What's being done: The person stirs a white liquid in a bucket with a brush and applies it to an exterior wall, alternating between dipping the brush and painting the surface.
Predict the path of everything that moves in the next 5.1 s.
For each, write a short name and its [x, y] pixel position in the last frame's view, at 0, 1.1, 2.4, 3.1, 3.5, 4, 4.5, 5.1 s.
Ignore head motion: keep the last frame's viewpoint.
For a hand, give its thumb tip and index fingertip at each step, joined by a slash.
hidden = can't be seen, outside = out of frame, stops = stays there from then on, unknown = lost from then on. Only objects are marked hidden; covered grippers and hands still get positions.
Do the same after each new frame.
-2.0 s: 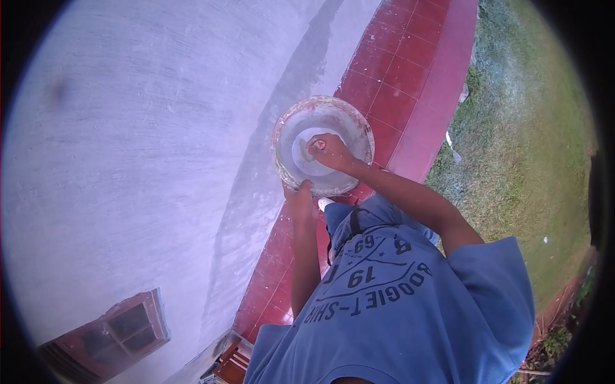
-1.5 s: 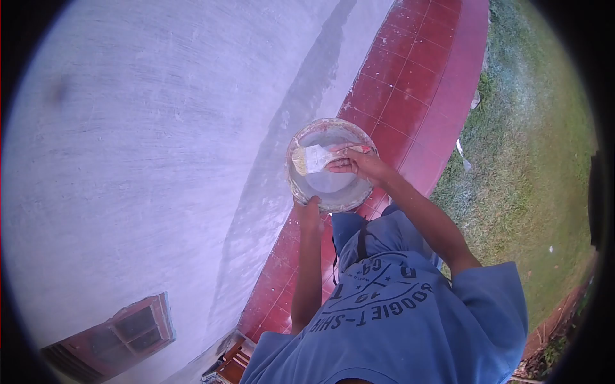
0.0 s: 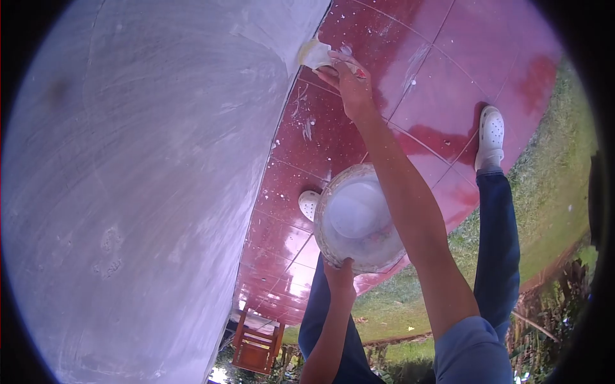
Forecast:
paint-stained white bucket: [362, 218] [359, 222] [372, 216] [375, 214] [361, 218] [367, 206] [369, 200] [372, 195]
wide paintbrush: [321, 56] [294, 60] [250, 147] [279, 101] [305, 33] [334, 50] outside outside
left hand: [351, 261]/[331, 244] [356, 261]/[340, 246] [355, 258]/[343, 248] [354, 252]/[349, 239] [359, 255]/[343, 242] [358, 247]/[343, 233] [363, 242]/[345, 227] [365, 238]/[349, 223]
right hand: [336, 61]/[330, 56] [322, 70]/[312, 60] [279, 168]/[272, 155] [308, 106]/[299, 94] [321, 32]/[312, 23] [341, 50]/[337, 47] [340, 10]/[328, 4] outside

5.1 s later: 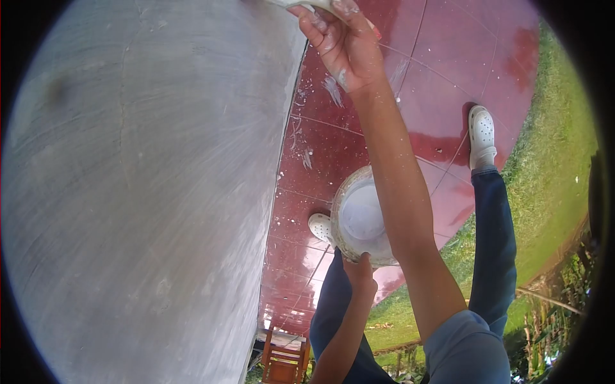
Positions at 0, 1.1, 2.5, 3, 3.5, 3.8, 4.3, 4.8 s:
paint-stained white bucket: [370, 215] [377, 215] [374, 216] [374, 220] [383, 218] [381, 217] [382, 223] [384, 228]
wide paintbrush: [309, 3] [307, 28] [300, 57] [266, 83] [282, 112] [274, 137] [218, 277] [271, 190]
left hand: [368, 254]/[353, 242] [370, 255]/[354, 242] [372, 253]/[355, 240] [373, 256]/[356, 242] [372, 254]/[356, 243] [363, 254]/[356, 241] [372, 258]/[358, 249] [376, 264]/[363, 254]
right hand: [337, 1]/outside [328, 34]/[319, 30] [321, 60]/[313, 53] [318, 93]/[294, 73] [299, 125]/[292, 116] [296, 140]/[290, 135] [254, 244]/[249, 237] [280, 199]/[276, 192]

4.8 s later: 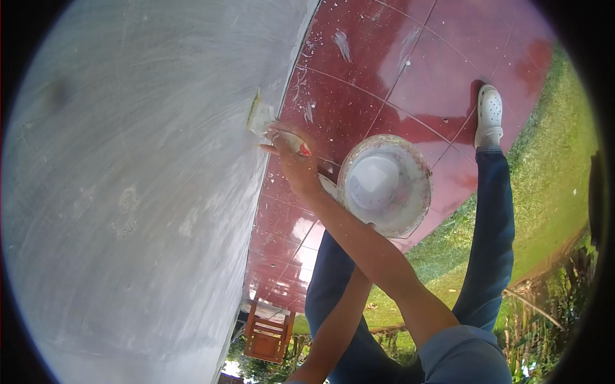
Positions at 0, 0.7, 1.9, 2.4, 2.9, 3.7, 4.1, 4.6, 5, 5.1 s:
paint-stained white bucket: [384, 186] [387, 191] [366, 173] [359, 173] [360, 172] [361, 169] [364, 173] [366, 183] [368, 189] [368, 190]
wide paintbrush: [266, 122] [330, 90] [407, 160] [321, 70] [323, 43] [324, 4] [323, 13] [293, 112] hidden hidden
left hand: [374, 224]/[359, 213] [381, 224]/[369, 216] [364, 214]/[345, 205] [359, 211]/[342, 204] [356, 213]/[340, 205] [359, 209]/[343, 200] [363, 212]/[346, 203] [367, 217]/[352, 210] [366, 225]/[353, 219] unknown
right hand: [275, 132]/[272, 124] [339, 88]/[333, 86] [434, 159]/[427, 156] [340, 72]/[332, 69] [336, 3]/outside [327, 15]/[321, 10] [334, 11]/[326, 6] [305, 102]/[299, 98] outside unknown

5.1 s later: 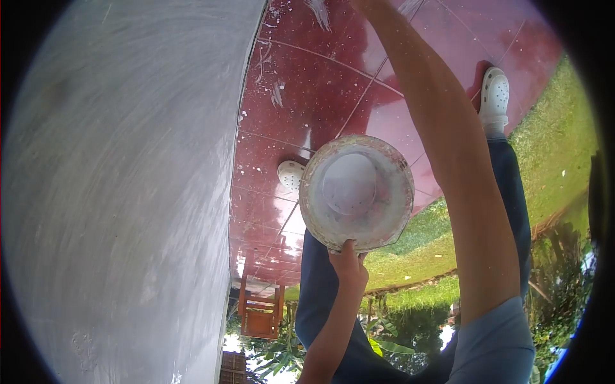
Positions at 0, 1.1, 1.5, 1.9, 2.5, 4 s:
paint-stained white bucket: [356, 193] [364, 197] [364, 198] [366, 193] [367, 196] [372, 184]
wide paintbrush: hidden [240, 132] [233, 131] [226, 129] hidden hidden

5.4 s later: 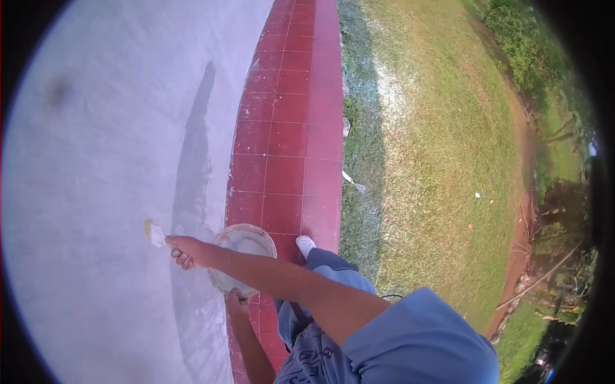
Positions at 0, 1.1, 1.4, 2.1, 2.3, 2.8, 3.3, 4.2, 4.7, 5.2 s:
paint-stained white bucket: [243, 257] [214, 258] [205, 263] [219, 264] [228, 247] [239, 209] [242, 216] [270, 240] [270, 241] [266, 243]
wide paintbrush: [158, 235] [218, 246] [194, 257] [242, 263] [238, 237] [242, 204] [242, 212] [214, 218] stops
left hand: [236, 287]/[238, 284] [212, 281]/[197, 271] [207, 286]/[193, 278] [226, 286]/[215, 283] [236, 269]/[225, 268] [246, 232]/[232, 236] [248, 238]/[237, 239] [276, 252]/[272, 256] stops
right hand: [166, 239]/[170, 244] [220, 243]/[229, 245] [204, 255]/[211, 258] [250, 258]/[249, 252] [249, 234]/[245, 228] [253, 199]/[250, 196] [257, 203]/[256, 206] [217, 217]/[218, 218] [217, 216]/[219, 217] [222, 222]/[223, 224]

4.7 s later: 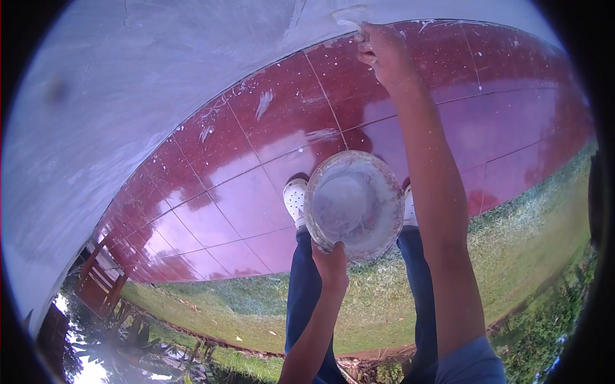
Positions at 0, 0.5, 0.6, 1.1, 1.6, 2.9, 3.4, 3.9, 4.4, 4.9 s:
paint-stained white bucket: [353, 204] [345, 197] [343, 198] [344, 197] [334, 200] [326, 197] [319, 194] [338, 191] [348, 188] [348, 187]
wide paintbrush: [352, 22] [337, 26] [338, 53] [369, 17] [321, 62] [291, 44] [290, 60] [361, 58] outside outside
left hand: [341, 243]/[322, 228] [334, 239]/[313, 224] [334, 240]/[313, 225] [332, 239]/[312, 224] [326, 241]/[306, 227] [322, 238]/[306, 226] [318, 236]/[303, 225] [329, 233]/[308, 219] [335, 232]/[314, 215] [337, 231]/[317, 214]
right hand: [362, 28]/[359, 32] [339, 47]/[331, 50] [341, 64]/[335, 69] [379, 13]/[349, 10] [324, 69]/[323, 77] [291, 66]/[283, 74] [293, 65]/[291, 78] [366, 68]/[355, 75] outside [418, 20]/[406, 32]

